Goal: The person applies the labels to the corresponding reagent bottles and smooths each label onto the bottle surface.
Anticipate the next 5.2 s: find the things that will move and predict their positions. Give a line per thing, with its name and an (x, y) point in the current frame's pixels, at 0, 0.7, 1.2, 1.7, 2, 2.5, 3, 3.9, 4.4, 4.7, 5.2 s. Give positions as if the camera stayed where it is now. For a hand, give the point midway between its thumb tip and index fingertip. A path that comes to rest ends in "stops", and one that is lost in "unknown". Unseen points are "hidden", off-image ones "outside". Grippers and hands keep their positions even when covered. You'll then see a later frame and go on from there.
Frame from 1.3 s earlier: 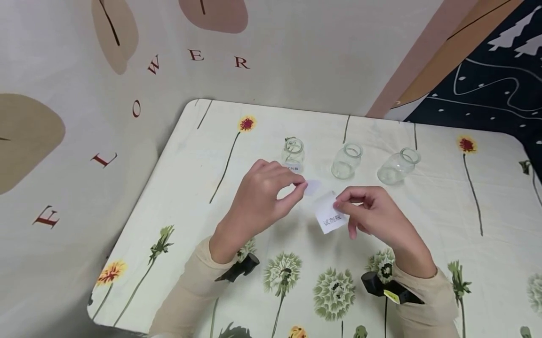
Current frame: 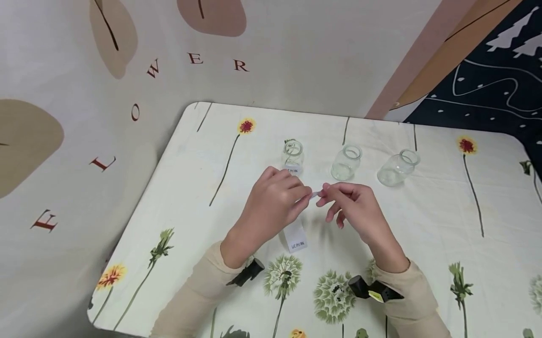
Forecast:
small white printed label: (316, 194) (321, 195) (328, 185) (327, 185) (327, 186) (331, 188) (333, 186) (342, 183) (347, 177) stops
left hand: (301, 195) (310, 199) (305, 179) (307, 185) (308, 187) (312, 191) (317, 188) (326, 186) (332, 177) (334, 175) (332, 173)
right hand: (314, 193) (317, 196) (332, 188) (332, 189) (332, 189) (334, 193) (337, 187) (344, 182) (347, 177) stops

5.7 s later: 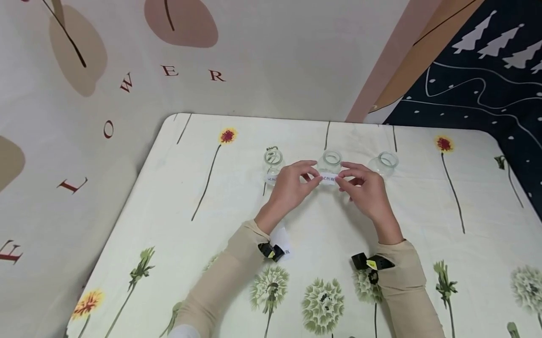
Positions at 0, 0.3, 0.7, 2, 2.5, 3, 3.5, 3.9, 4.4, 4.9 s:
right hand: (331, 179) (330, 178) (330, 178) (330, 176) (330, 176) (330, 176) (332, 177) (333, 170) (328, 167) (329, 164)

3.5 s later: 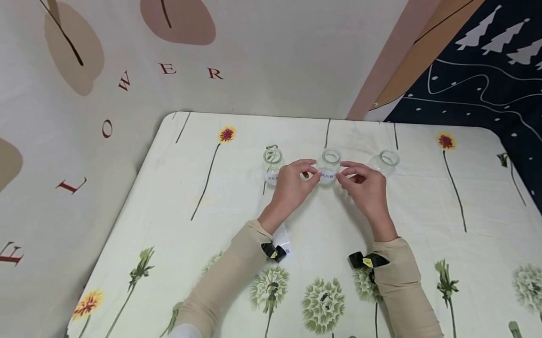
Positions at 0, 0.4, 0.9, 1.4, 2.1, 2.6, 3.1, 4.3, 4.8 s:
small white printed label: (288, 251) (288, 251) (288, 251) (288, 251) (288, 251) (288, 251) (288, 251) (284, 254) (294, 224)
white label backing strip: (284, 238) (284, 238) (284, 238) (284, 238) (284, 238) (284, 238) (284, 238) (279, 239) (293, 212)
left hand: (313, 175) (313, 175) (313, 175) (313, 173) (312, 172) (311, 176) (305, 189) (265, 210) (282, 196)
right hand: (332, 176) (333, 169) (328, 167) (329, 163) (331, 163) (334, 163) (341, 175) (280, 243) (295, 213)

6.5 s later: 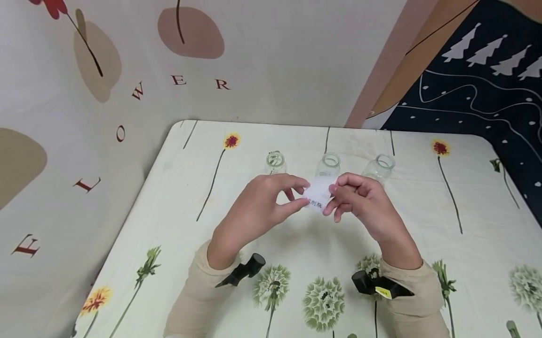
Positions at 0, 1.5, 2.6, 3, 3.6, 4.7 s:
small white printed label: (314, 203) (317, 205) (317, 209) (318, 216) (317, 202) (318, 201)
white label backing strip: (319, 192) (319, 190) (318, 193) (314, 201) (295, 228) (300, 230)
left hand: (301, 196) (301, 213) (301, 215) (301, 217) (300, 202) (302, 201)
right hand: (325, 192) (323, 194) (323, 193) (316, 200) (296, 229) (331, 204)

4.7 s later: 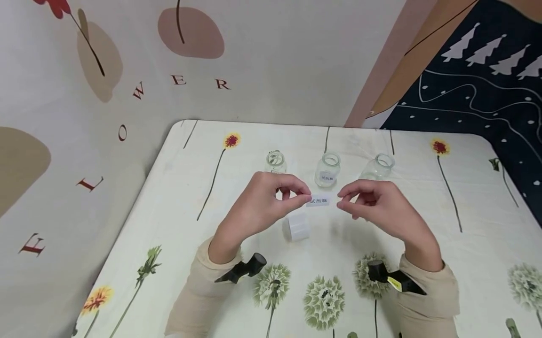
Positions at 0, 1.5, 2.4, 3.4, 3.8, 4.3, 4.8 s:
small white printed label: (318, 200) (341, 199) (365, 200) (379, 187) stops
left hand: (302, 200) (322, 202) (349, 202) (363, 186) stops
right hand: (331, 204) (346, 202) (369, 201) (380, 188) (380, 185) stops

